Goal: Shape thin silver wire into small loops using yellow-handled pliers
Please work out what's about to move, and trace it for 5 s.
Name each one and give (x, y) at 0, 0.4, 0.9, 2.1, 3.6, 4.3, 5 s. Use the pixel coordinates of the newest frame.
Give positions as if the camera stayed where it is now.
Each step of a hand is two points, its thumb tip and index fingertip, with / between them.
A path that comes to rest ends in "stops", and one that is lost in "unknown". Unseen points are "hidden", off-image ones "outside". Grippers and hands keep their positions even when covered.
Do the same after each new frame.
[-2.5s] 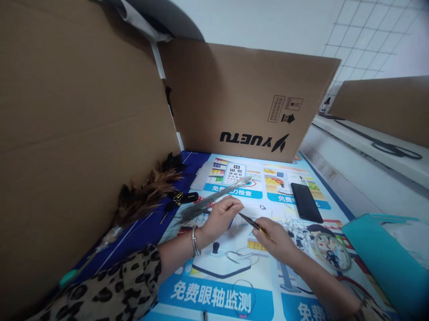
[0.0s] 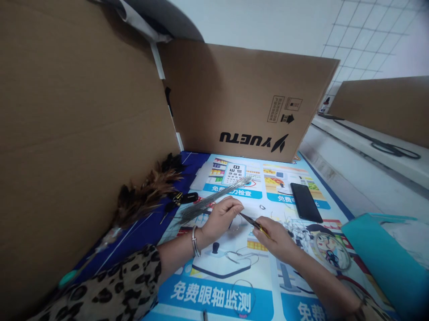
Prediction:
right hand: (255, 231)/(259, 233) (257, 229)/(258, 231) (254, 232)/(254, 233) (258, 225)/(260, 230) (257, 227)/(257, 227) (260, 225)/(261, 219) (261, 224)/(264, 222)

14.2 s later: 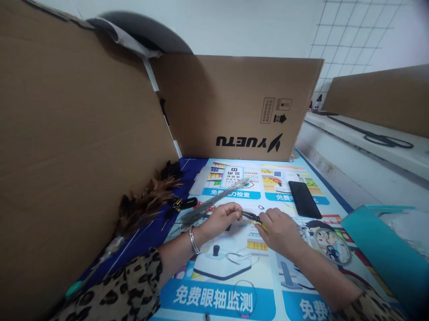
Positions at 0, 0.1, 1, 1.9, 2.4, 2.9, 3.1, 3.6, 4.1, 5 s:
yellow-handled pliers: (258, 219) (258, 219) (258, 219) (268, 209) (257, 211) (266, 208) (268, 207) (267, 209) (266, 208) (267, 212)
thin silver wire piece: (241, 217) (241, 217) (241, 216) (249, 217) (249, 223) (253, 223) (254, 222) (253, 223) stops
left hand: (241, 213)/(242, 216) (241, 213)/(242, 216) (240, 213)/(241, 217) (245, 218)/(245, 212) (249, 229)/(249, 214) (246, 220)/(248, 218) (246, 222)/(249, 217) (247, 224)/(247, 219) (246, 218)/(247, 220) (243, 214)/(246, 216)
right hand: (259, 224)/(263, 222) (258, 224)/(263, 222) (259, 223)/(264, 222) (263, 215)/(263, 210) (252, 219)/(252, 215) (260, 217)/(261, 210) (263, 214)/(263, 209) (262, 215)/(262, 210) (260, 217)/(261, 211) (260, 220)/(261, 213)

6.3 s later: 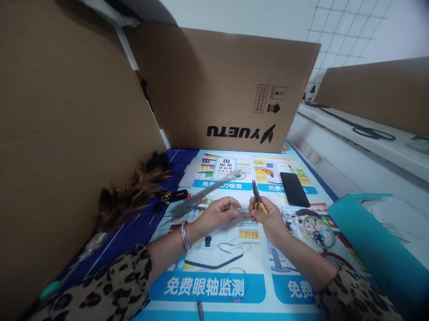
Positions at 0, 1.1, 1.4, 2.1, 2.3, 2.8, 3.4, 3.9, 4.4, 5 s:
yellow-handled pliers: (257, 200) (256, 204) (255, 204) (254, 203) stops
right hand: (252, 210)/(252, 202) (250, 213)/(249, 206) (249, 213)/(248, 205) (250, 212)/(249, 205) (248, 212)/(247, 205) (247, 218)/(246, 207) (249, 214)/(248, 204) (251, 214)/(250, 203) (247, 214)/(246, 205) (247, 213)/(247, 206)

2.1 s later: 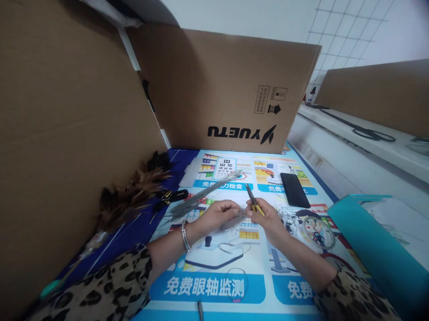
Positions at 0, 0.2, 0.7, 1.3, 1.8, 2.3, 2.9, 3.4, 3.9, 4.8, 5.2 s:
left hand: (239, 210)/(240, 214) (239, 211)/(241, 213) (237, 209)/(240, 208) (239, 213)/(242, 209) (240, 217)/(245, 212) (238, 209)/(237, 210) (237, 205)/(236, 203) (235, 201)/(236, 199) (233, 201)/(235, 200) (237, 207)/(237, 207) (236, 206)/(236, 206)

